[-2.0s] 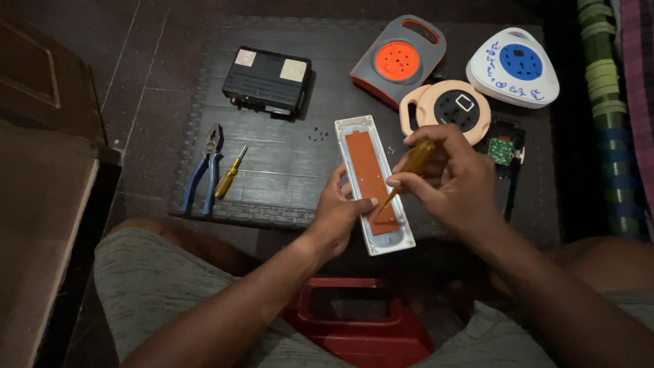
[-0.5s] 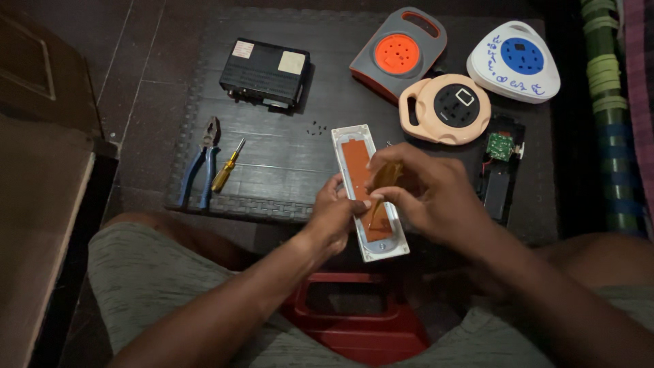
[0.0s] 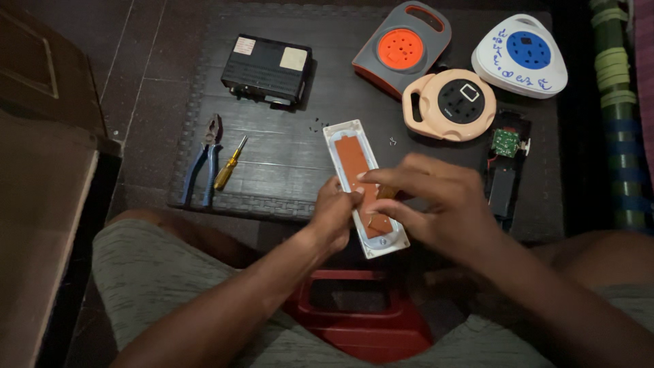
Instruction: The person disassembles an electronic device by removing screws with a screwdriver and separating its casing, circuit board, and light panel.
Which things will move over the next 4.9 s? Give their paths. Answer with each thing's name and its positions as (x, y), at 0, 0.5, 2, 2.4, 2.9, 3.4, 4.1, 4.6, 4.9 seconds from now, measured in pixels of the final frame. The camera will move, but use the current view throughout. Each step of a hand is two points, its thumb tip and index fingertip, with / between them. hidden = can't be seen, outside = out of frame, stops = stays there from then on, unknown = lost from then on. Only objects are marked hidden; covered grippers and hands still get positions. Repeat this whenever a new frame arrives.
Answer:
white casing with orange circuit board: (365, 188) (362, 185) (368, 190) (367, 192) (367, 192) (367, 191) (360, 185) (359, 182) (357, 177)
large yellow-handled screwdriver: (382, 197) (375, 212) (382, 200) (380, 200) (384, 195) (396, 191) (450, 216) (426, 169) (430, 158)
left hand: (361, 190)/(362, 174) (359, 187)/(357, 175) (364, 191)/(360, 178) (363, 192)/(362, 178) (363, 192)/(362, 178) (362, 196)/(364, 174) (362, 189)/(362, 177) (356, 187)/(355, 170) (354, 181)/(350, 166)
right hand: (374, 213)/(365, 178) (384, 223)/(354, 204) (384, 203)/(380, 185) (398, 202)/(381, 189) (392, 201)/(380, 182) (398, 192)/(381, 170) (369, 230)/(371, 223) (408, 176)/(402, 173) (414, 165)/(419, 163)

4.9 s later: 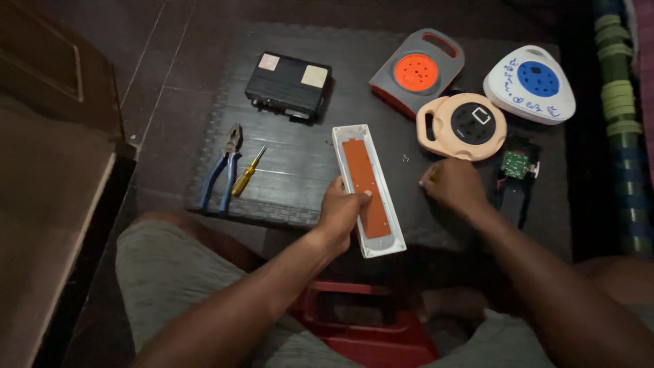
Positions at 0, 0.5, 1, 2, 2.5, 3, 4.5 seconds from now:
large yellow-handled screwdriver: (437, 177) (462, 170) (441, 182) (432, 188) (428, 190) (417, 189) (410, 191)
left hand: (366, 193)/(362, 179) (385, 202)/(366, 180) (386, 203)/(373, 178) (384, 205)/(368, 179) (384, 205)/(368, 180) (377, 201)/(366, 178) (355, 178)/(361, 168)
right hand: (422, 183)/(427, 181) (453, 152)/(439, 150) (439, 170)/(433, 147) (422, 187)/(418, 167) (418, 192)/(413, 171) (404, 204)/(402, 158) (409, 197)/(400, 164)

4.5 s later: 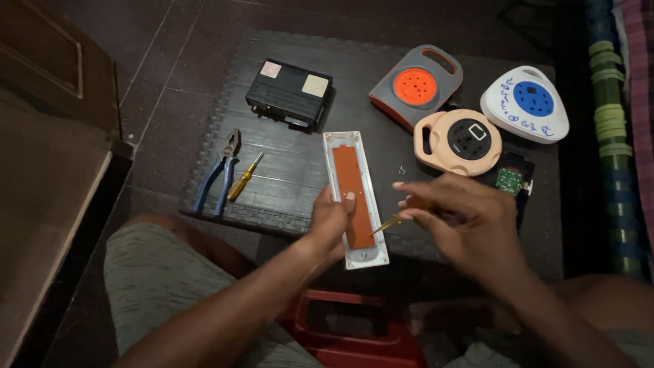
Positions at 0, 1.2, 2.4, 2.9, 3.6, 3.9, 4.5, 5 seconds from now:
large yellow-handled screwdriver: (407, 212) (404, 206) (404, 208) (403, 211) (404, 210) (407, 206) (444, 238) (441, 241)
right hand: (405, 218)/(398, 185) (420, 200)/(419, 181) (425, 204)/(413, 186) (421, 206)/(411, 191) (414, 212)/(410, 190) (423, 203)/(416, 174) (386, 246)/(381, 229) (381, 246)/(384, 238)

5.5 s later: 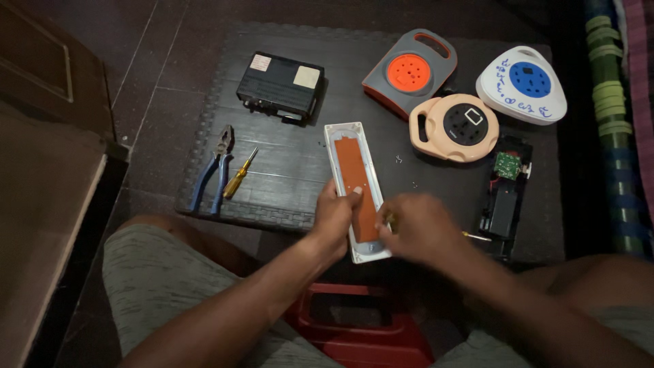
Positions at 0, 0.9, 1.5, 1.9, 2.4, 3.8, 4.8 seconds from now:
white casing with orange circuit board: (358, 191) (370, 197) (386, 215) (390, 225) (389, 224) (382, 219) (381, 223)
large yellow-handled screwdriver: (434, 228) (444, 162) (475, 159) (432, 175) (432, 176) (413, 187) (406, 188)
left hand: (359, 190)/(359, 179) (367, 200)/(373, 184) (387, 218)/(391, 198) (393, 229)/(399, 206) (391, 227)/(396, 204) (397, 222)/(389, 199) (393, 223)/(387, 205)
right hand: (383, 231)/(382, 223) (437, 175)/(425, 161) (490, 130)/(493, 94) (419, 177)/(423, 135) (418, 175)/(433, 140) (408, 198)/(403, 147) (418, 188)/(409, 165)

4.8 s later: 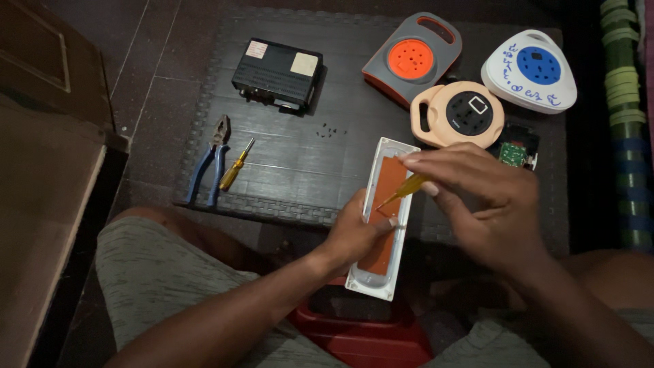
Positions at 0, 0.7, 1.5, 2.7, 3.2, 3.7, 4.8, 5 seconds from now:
white casing with orange circuit board: (383, 218) (385, 216) (383, 216) (383, 216) (364, 195) (363, 197) (375, 210) (376, 207)
large yellow-handled screwdriver: (408, 187) (411, 185) (409, 186) (468, 226) (459, 155) (441, 167) (456, 157) (442, 158)
left hand: (395, 218)/(389, 199) (396, 217)/(391, 197) (394, 218)/(389, 201) (395, 219)/(389, 198) (372, 199)/(364, 179) (373, 199)/(365, 179) (383, 209)/(381, 194) (383, 206)/(382, 192)
right hand: (421, 186)/(411, 162) (414, 192)/(415, 168) (423, 190)/(418, 172) (379, 211)/(386, 205) (443, 163)/(440, 164) (431, 175)/(431, 176) (463, 141)/(470, 106) (443, 157)/(454, 105)

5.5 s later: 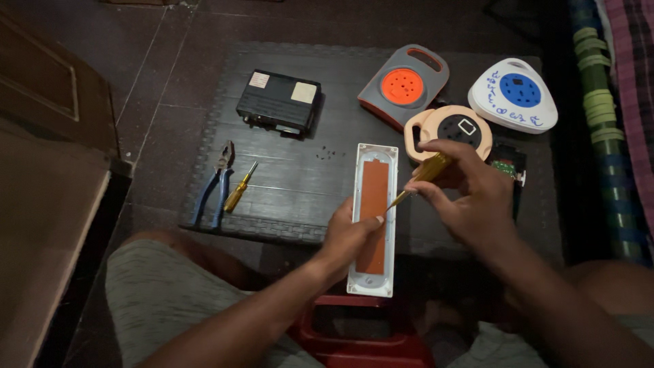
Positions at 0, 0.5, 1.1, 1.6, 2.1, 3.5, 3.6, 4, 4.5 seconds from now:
large yellow-handled screwdriver: (420, 178) (417, 180) (415, 183) (408, 195) stops
left hand: (379, 219)/(381, 204) (378, 218)/(378, 204) (381, 222)/(376, 204) (387, 232)/(375, 208) stops
right hand: (410, 185)/(424, 144) (406, 188)/(421, 150) (408, 186)/(416, 162) (401, 197)/(399, 174) (404, 205)/(398, 180) (420, 192)/(414, 179) (415, 201)/(415, 188) (420, 201)/(412, 188) (415, 200)/(406, 184)

